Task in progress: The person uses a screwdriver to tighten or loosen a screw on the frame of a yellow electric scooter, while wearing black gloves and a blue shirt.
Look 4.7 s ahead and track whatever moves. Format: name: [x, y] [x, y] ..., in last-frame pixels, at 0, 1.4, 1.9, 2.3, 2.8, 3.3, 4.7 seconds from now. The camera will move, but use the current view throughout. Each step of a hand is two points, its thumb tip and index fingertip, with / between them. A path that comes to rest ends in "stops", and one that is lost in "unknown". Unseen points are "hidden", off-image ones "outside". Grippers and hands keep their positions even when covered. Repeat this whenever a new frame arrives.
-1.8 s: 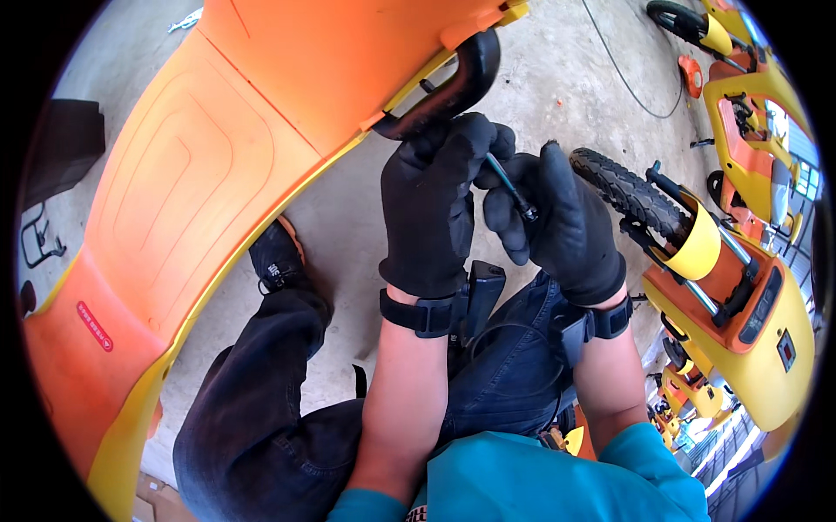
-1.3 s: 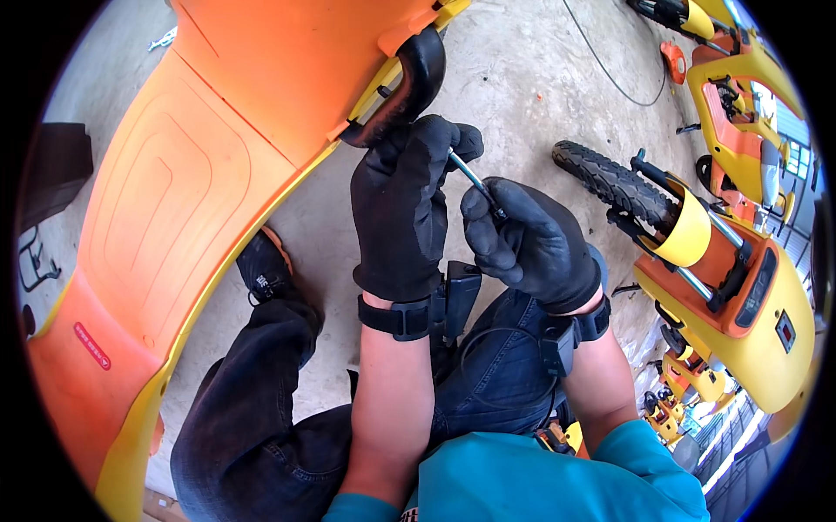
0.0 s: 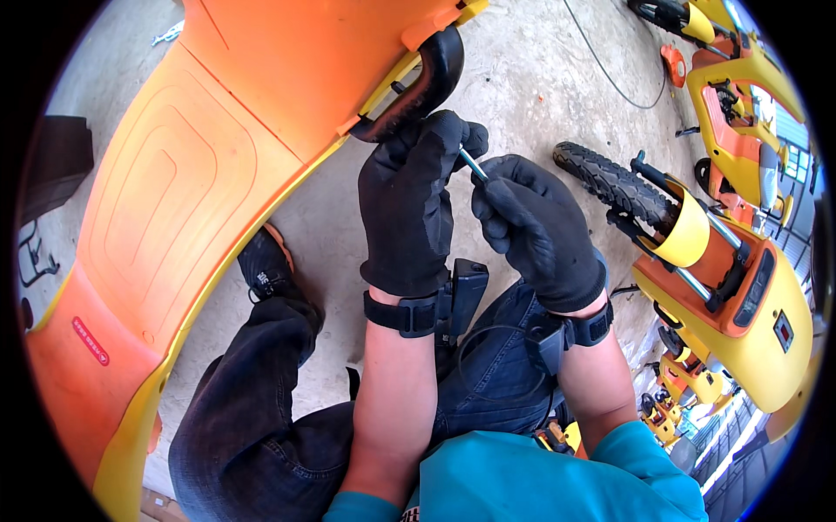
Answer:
metal screwdriver: [472, 163] [460, 146] [483, 169] [480, 169] [482, 171] [484, 173] [467, 155]
left hand: [439, 129]/[449, 118] [415, 126]/[458, 117] [454, 130]/[469, 123] [457, 130]/[474, 129] [457, 133]/[478, 125] [455, 134]/[469, 121] [430, 132]/[467, 126]
right hand: [497, 180]/[477, 179] [472, 179]/[465, 178] [495, 158]/[477, 193] [500, 150]/[473, 187] [477, 176]/[462, 159] [492, 164]/[472, 181] [475, 170]/[461, 188]

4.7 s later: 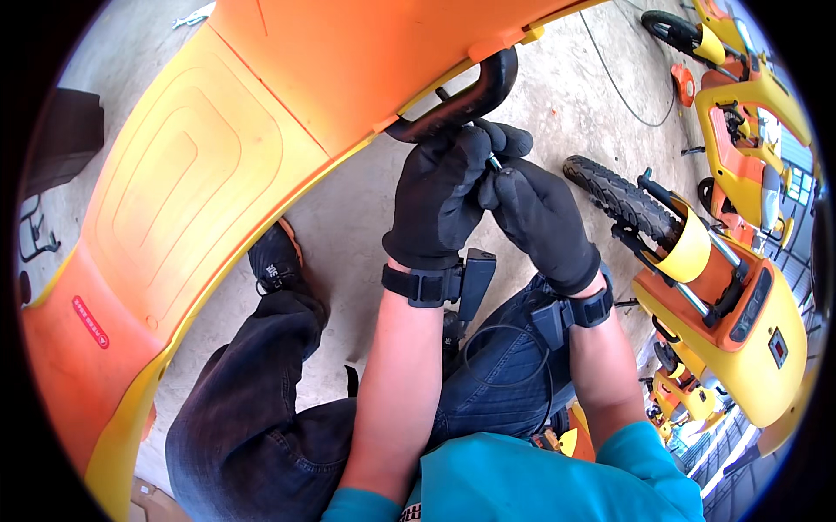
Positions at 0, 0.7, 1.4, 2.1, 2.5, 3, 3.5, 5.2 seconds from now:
metal screwdriver: [494, 162] [506, 180] [498, 172] [502, 173] [489, 166] [470, 171] [494, 180] [470, 100]
left hand: [462, 136]/[495, 134] [494, 136]/[501, 133] [464, 138]/[505, 140] [489, 148]/[502, 147] [480, 152]/[494, 151] [424, 121]/[447, 131] [453, 147]/[474, 145] [410, 151]/[434, 145]
right hand: [500, 176]/[484, 193] [512, 179]/[505, 157] [523, 169]/[493, 204] [519, 195]/[495, 210] [486, 202]/[497, 202] [497, 219]/[497, 192] [522, 253]/[502, 229] [508, 161]/[496, 182]

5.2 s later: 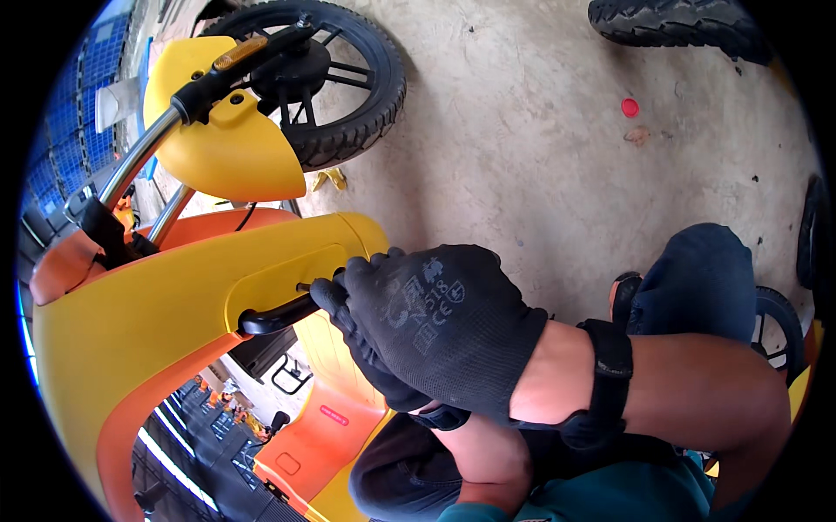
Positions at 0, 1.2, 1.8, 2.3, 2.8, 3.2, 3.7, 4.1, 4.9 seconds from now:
metal screwdriver: [306, 287] [360, 283] [355, 295] [370, 287] [345, 303] [359, 280] [354, 289] [348, 292] [313, 294]
left hand: [335, 319]/[345, 298] [343, 303]/[341, 271] [334, 305]/[345, 286] [338, 300]/[351, 264] [320, 303]/[334, 288] [341, 298]/[347, 264] [340, 308]/[337, 281] [324, 301]/[341, 283] [332, 302]/[372, 277]
right hand: [343, 309]/[382, 296] [379, 302]/[391, 289] [405, 310]/[407, 291] [389, 303]/[407, 304] [378, 320]/[393, 291] [392, 307]/[405, 321] [380, 310]/[399, 300] [355, 311]/[363, 293] [359, 289]/[386, 297]

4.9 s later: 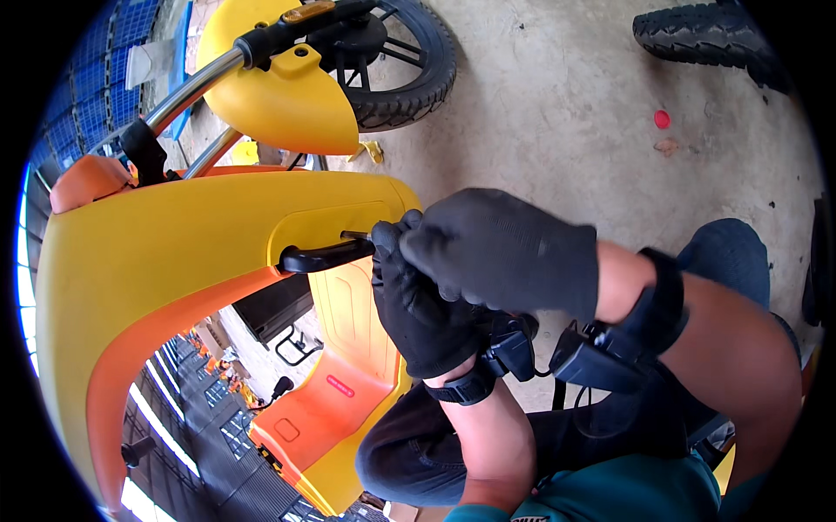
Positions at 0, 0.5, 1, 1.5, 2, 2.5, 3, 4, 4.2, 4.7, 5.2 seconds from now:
metal screwdriver: [364, 236] [395, 245] [415, 240] [416, 241] [412, 240] [415, 237] [416, 238] [417, 238] [415, 238] [424, 236] [413, 238]
left hand: [384, 245]/[431, 224] [377, 262]/[391, 224] [395, 243]/[412, 224] [399, 252]/[397, 231] [375, 254]/[389, 230] [389, 247]/[414, 218] [377, 234]/[404, 213] [375, 236]/[394, 212] [386, 240]/[390, 216] [400, 236]/[410, 210] [365, 248]/[373, 221]
right hand: [414, 237]/[433, 252] [411, 264]/[438, 257] [429, 242]/[453, 265] [450, 263]/[452, 234] [429, 233]/[463, 288] [466, 259]/[472, 236] [455, 259]/[458, 225] [457, 266]/[479, 243] [461, 253]/[495, 243] [480, 265]/[494, 239] [455, 248]/[479, 270]

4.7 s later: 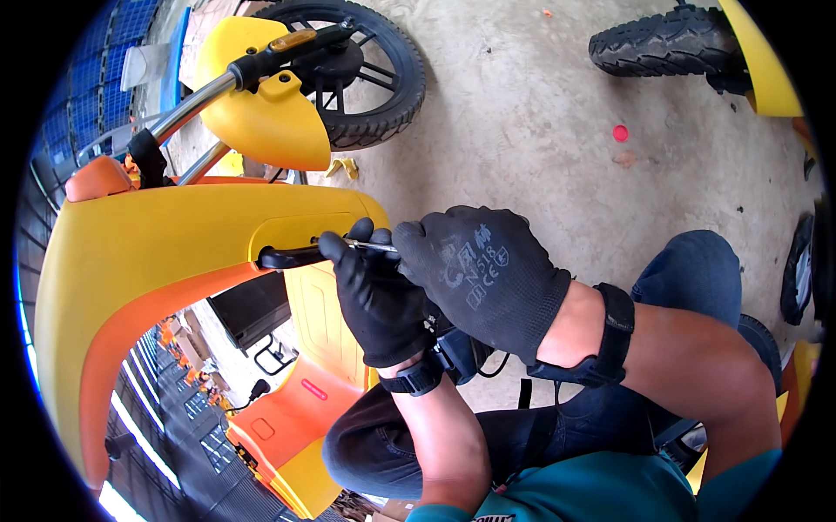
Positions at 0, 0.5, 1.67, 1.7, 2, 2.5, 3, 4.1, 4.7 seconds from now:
left hand: [355, 246]/[364, 224] [328, 257]/[333, 233] [341, 249]/[359, 221] [341, 248]/[359, 220] [341, 245]/[359, 218] [334, 249]/[353, 226] [345, 240]/[376, 213] [346, 248]/[376, 228] [332, 256]/[345, 235]
right hand: [417, 268]/[429, 246] [392, 253]/[417, 272] [420, 256]/[436, 244] [421, 253]/[436, 241] [422, 244]/[434, 232] [406, 253]/[436, 250] [427, 267]/[440, 245] [415, 266]/[430, 251] [402, 252]/[433, 259]

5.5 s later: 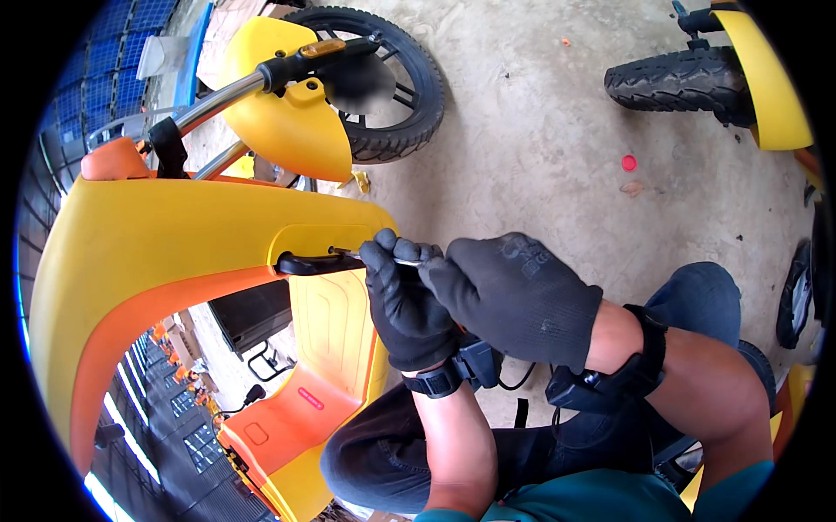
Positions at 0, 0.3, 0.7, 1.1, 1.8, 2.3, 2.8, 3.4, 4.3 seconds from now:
right hand: [441, 271]/[472, 274] [432, 266]/[461, 277] [431, 277]/[459, 264] [433, 254]/[453, 289] [428, 279]/[452, 266] [435, 263]/[466, 270] [433, 280]/[455, 263] [436, 281]/[453, 262] [444, 266]/[467, 260]

